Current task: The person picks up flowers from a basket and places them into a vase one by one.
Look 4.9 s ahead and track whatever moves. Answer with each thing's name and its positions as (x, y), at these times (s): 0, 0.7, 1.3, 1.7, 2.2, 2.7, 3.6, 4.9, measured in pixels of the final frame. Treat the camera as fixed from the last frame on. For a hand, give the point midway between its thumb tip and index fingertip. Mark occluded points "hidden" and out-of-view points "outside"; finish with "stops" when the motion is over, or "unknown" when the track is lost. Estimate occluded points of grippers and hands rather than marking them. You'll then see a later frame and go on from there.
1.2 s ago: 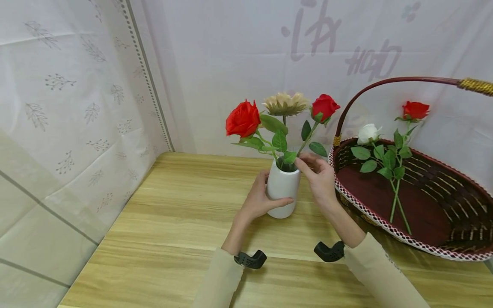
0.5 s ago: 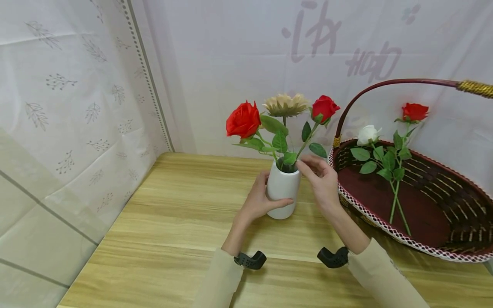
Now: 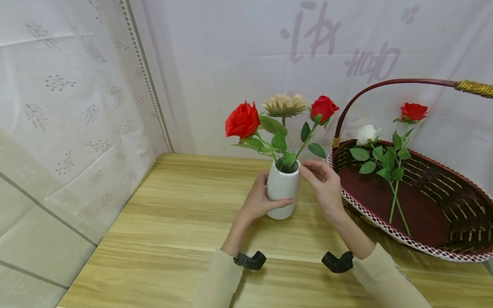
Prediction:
right hand: (298, 166) (311, 169) (331, 167) (342, 162) (361, 156) (375, 151) (401, 143) (408, 155)

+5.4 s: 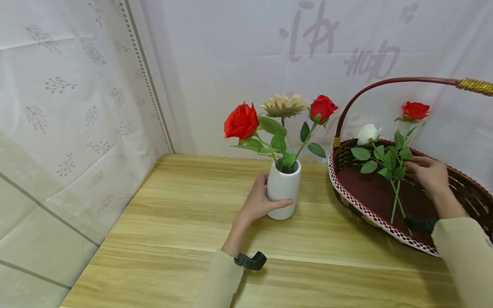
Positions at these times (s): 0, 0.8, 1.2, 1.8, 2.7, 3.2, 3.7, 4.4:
large red rose: (404, 144) (405, 143) (409, 142) (417, 136) (431, 124) (428, 124) (412, 130) (396, 141)
right hand: (402, 160) (397, 160) (401, 159) (407, 152) (423, 131) (419, 130) (401, 140) (383, 154)

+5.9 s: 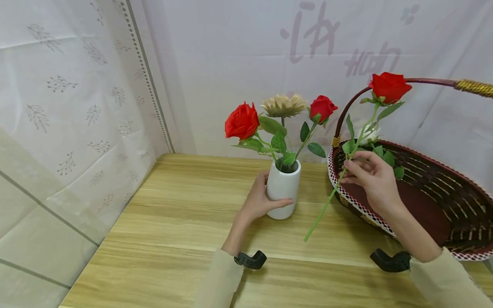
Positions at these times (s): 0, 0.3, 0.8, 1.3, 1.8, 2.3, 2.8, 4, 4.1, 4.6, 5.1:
large red rose: (360, 138) (365, 128) (382, 112) (396, 102) (402, 94) (383, 97) (366, 104) (342, 116) (340, 117) (331, 124) (325, 131)
right hand: (344, 162) (349, 149) (369, 123) (384, 110) (385, 102) (365, 110) (346, 117) (317, 136) (316, 137) (310, 144) (306, 151)

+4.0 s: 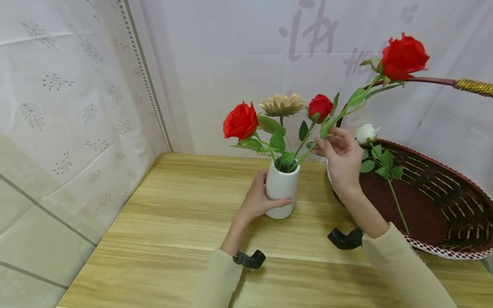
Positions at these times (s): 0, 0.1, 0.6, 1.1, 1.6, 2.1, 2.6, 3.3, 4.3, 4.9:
large red rose: (341, 115) (339, 116) (330, 123) (324, 130) (318, 135) stops
right hand: (316, 135) (314, 136) (309, 143) (305, 150) (298, 155) (297, 156) (294, 156) (297, 155) stops

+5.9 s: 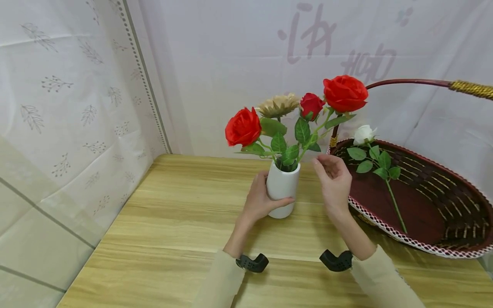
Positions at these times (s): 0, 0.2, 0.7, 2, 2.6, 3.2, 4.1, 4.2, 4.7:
right hand: (312, 159) (319, 158) (340, 155) (382, 144) (389, 149) (385, 158) (387, 170) (387, 172) (387, 178)

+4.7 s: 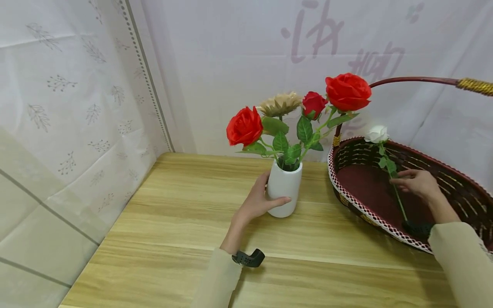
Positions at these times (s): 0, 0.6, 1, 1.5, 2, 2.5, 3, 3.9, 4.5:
white rose: (388, 166) (389, 167) (390, 165) (394, 162) (397, 155) (398, 144) (405, 135) (399, 134) (389, 139)
right hand: (391, 178) (391, 183) (393, 181) (397, 176) (395, 169) (393, 158) (395, 150) (389, 148) (379, 153)

